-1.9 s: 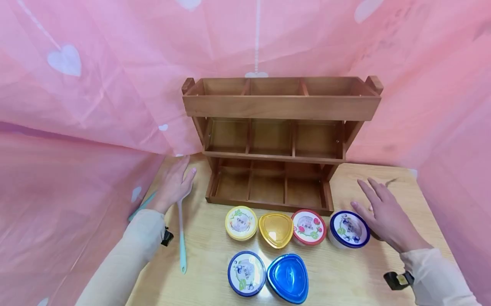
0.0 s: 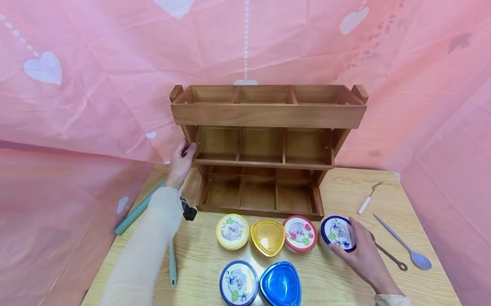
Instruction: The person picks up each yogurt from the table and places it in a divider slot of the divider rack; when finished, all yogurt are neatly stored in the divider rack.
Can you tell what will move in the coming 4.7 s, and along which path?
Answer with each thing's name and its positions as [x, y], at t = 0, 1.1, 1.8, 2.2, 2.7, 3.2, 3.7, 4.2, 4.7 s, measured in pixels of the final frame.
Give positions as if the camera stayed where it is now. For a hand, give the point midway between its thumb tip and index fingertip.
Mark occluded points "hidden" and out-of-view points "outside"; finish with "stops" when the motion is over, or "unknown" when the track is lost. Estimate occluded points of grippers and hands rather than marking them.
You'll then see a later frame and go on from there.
round yogurt cup with dark blue rimmed lid: [338, 234] [338, 232] [347, 230] [337, 209] [314, 190] [301, 189] [296, 189] stops
right hand: [348, 231] [348, 234] [358, 230] [347, 209] [321, 190] [308, 186] [303, 187] stops

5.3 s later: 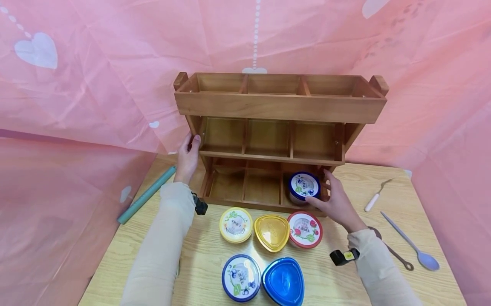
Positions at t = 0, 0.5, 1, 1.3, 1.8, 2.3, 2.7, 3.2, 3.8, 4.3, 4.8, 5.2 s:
round yogurt cup with red rimmed lid: [305, 230] [305, 230] [305, 230] [305, 230] [304, 229] [303, 229] [310, 232] [320, 222] [299, 197] [282, 185] [270, 179] [264, 180]
right hand: [323, 182] [331, 202] [323, 223] [316, 227] [312, 227] [311, 227] [318, 229] [329, 219] [307, 196] [290, 184] [279, 178] [272, 179]

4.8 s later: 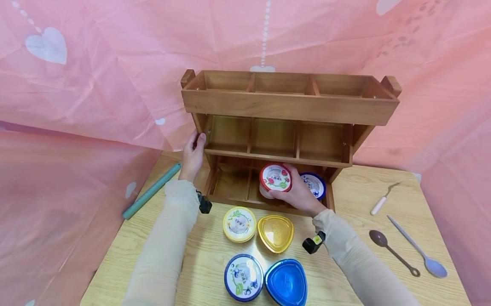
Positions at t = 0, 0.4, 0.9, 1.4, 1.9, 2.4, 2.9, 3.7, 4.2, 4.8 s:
round yogurt cup with red rimmed lid: [275, 179] [269, 180] stops
right hand: [284, 178] [277, 179] [273, 180] [274, 180] [279, 179] [287, 186] [296, 205] [285, 226] [279, 229] [281, 230]

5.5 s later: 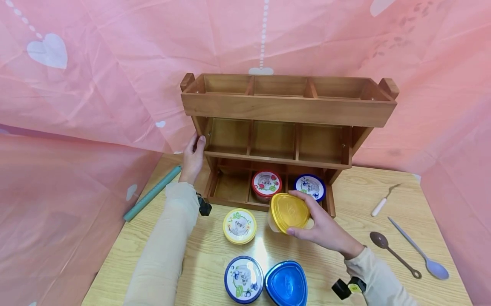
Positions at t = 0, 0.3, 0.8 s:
yogurt cup with triangular yellow lid: [289, 212] [282, 205] [265, 192]
right hand: [296, 211] [289, 203] [272, 191]

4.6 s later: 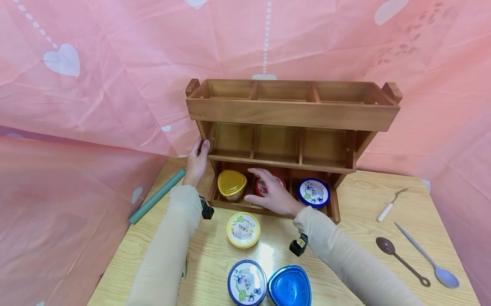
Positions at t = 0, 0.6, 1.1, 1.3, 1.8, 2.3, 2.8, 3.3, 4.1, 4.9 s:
yogurt cup with triangular blue lid: [290, 287] [290, 287] [290, 287] [290, 287] [290, 287] [290, 289] [300, 267] [316, 231] [345, 167] [336, 147]
right hand: [254, 184] [286, 216] [295, 258] [296, 267] [297, 279] [297, 286] [310, 263] [328, 231] [355, 167] [348, 145]

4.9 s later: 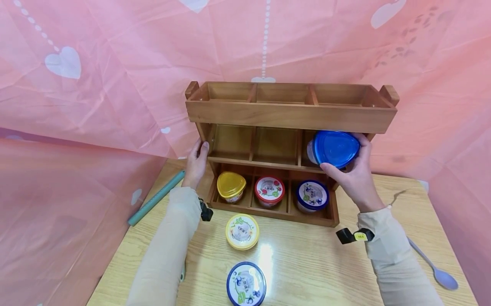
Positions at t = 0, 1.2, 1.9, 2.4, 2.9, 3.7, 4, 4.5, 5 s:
right hand: [346, 147] [341, 144] [354, 159] [351, 195] [311, 237] [265, 274] [258, 276] [254, 280] [252, 284]

